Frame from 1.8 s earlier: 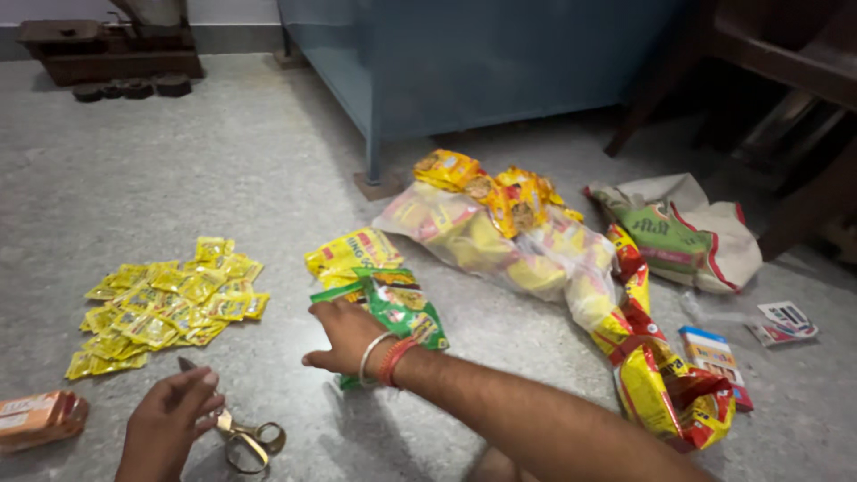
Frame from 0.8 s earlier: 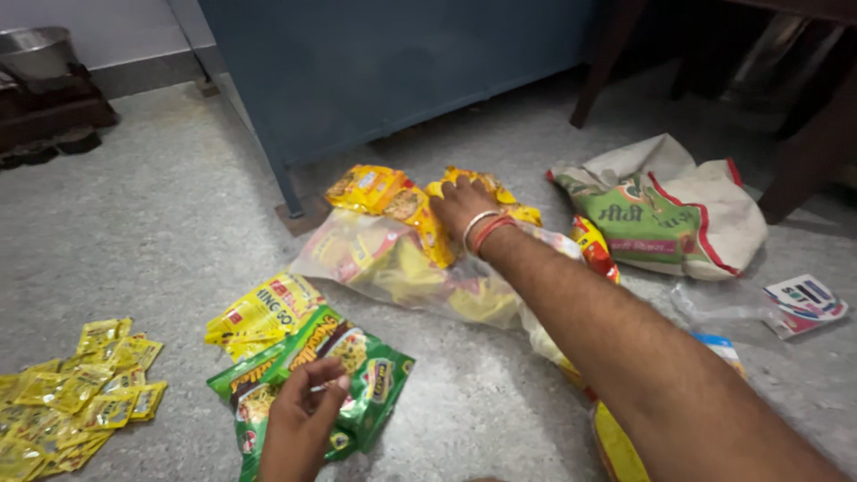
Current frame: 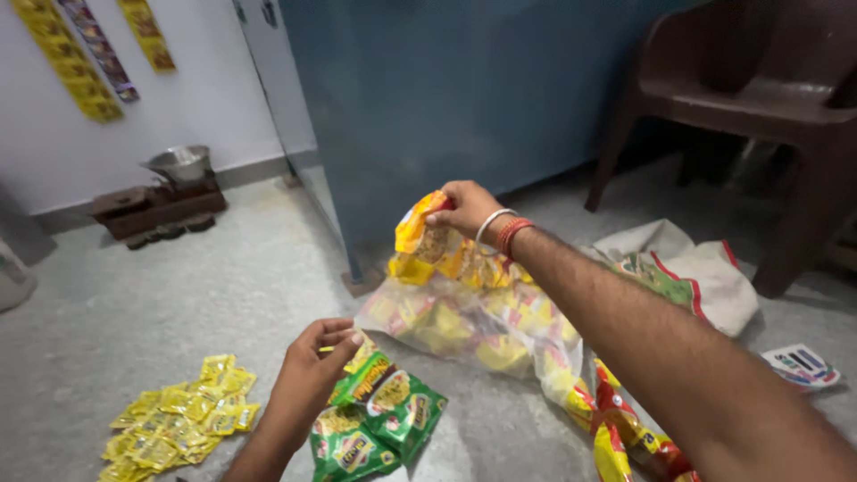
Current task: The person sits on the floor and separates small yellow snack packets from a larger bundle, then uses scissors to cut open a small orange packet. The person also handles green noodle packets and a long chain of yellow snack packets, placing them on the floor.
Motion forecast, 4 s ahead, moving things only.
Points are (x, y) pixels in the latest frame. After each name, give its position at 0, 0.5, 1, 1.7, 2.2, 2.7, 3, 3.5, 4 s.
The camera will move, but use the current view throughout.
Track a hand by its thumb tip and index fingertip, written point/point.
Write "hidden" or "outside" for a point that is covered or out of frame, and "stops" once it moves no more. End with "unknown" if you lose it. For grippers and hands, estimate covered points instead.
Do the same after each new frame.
yellow-orange noodle packet strip: (442, 249) (412, 188) (385, 145) (302, 86) (275, 127) (198, 180) (181, 170) (194, 194) (169, 197)
left hand: (356, 339)/(352, 327) (342, 250)/(329, 238) (337, 108)/(315, 115) outside outside outside outside outside outside
right hand: (429, 219)/(438, 211) (376, 117)/(385, 112) outside outside outside outside/(131, 30) outside outside outside

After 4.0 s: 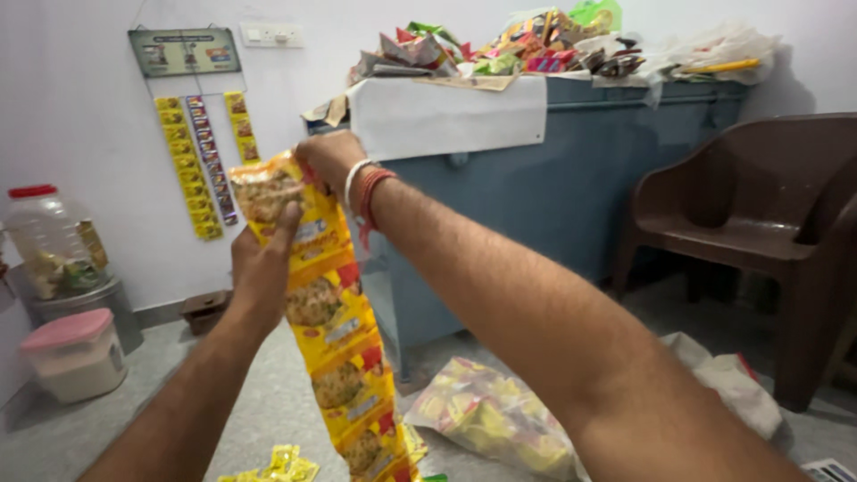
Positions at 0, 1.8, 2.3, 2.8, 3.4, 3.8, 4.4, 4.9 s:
yellow-orange noodle packet strip: (325, 315) (112, 397) outside outside outside outside outside outside
left hand: (293, 208)/(287, 193) outside unknown
right hand: (292, 154)/(301, 170) (134, 431)/(137, 408) outside outside outside outside outside outside

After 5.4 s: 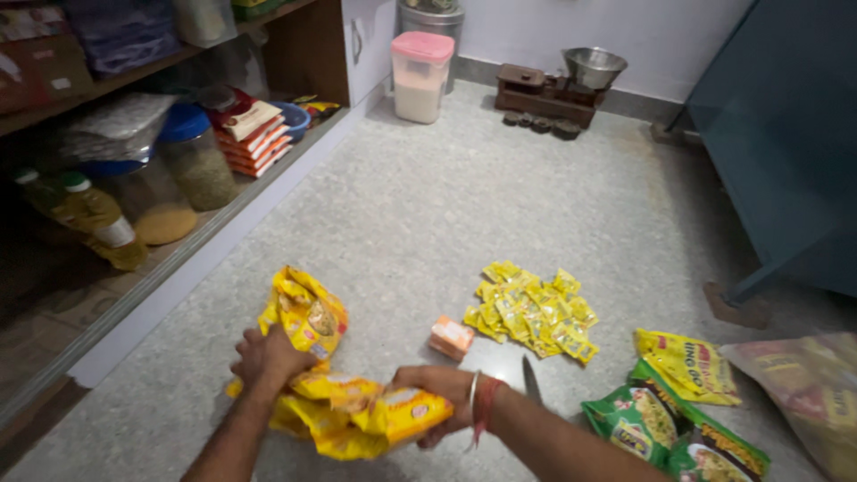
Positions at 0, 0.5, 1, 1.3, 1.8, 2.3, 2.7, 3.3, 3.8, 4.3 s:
yellow-orange noodle packet strip: (328, 382) (301, 355) (316, 342) (320, 345) (325, 333) (328, 328) (327, 333) (324, 334) (327, 330) (333, 333)
left hand: (314, 363)/(280, 334) (292, 378)/(268, 334) (311, 343)/(294, 307) (307, 383)/(291, 320) (297, 369)/(272, 318) (305, 316)/(264, 317) (340, 318)/(268, 294) (320, 349)/(277, 311) (316, 329)/(298, 307) (328, 338)/(284, 308)
right hand: (421, 443)/(391, 408) (376, 315)/(375, 324) (333, 335)/(335, 326) (352, 343)/(386, 328) (326, 377)/(388, 324) (347, 381)/(326, 315) (346, 364)/(376, 330) (339, 324)/(353, 302) (346, 347)/(369, 316) (372, 345)/(388, 305)

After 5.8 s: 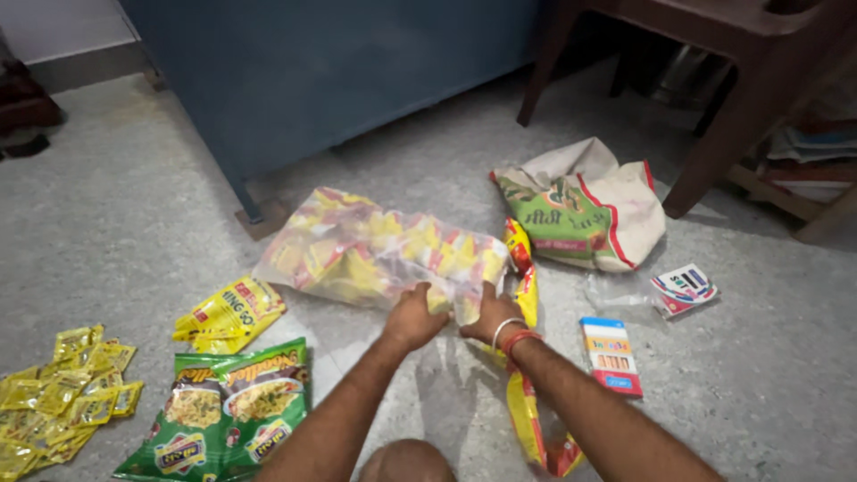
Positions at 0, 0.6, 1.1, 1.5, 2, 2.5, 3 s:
translucent plastic bag of packets: (382, 254) (381, 258) (355, 250) (333, 249) (362, 247) (364, 246) (381, 240)
red and yellow packet strip: (529, 382) (529, 381) (526, 372) (490, 379) (469, 374) (498, 286) (531, 159)
left hand: (450, 317)/(424, 283) (438, 325)/(425, 279) (418, 289)/(373, 216) (364, 242)/(358, 226) (361, 240)/(351, 229) (365, 266)/(354, 254) (342, 253)/(334, 254)
right hand: (462, 334)/(490, 282) (471, 322)/(478, 269) (451, 267)/(444, 222) (433, 301)/(387, 213) (434, 292)/(429, 213) (468, 154)/(466, 138) outside

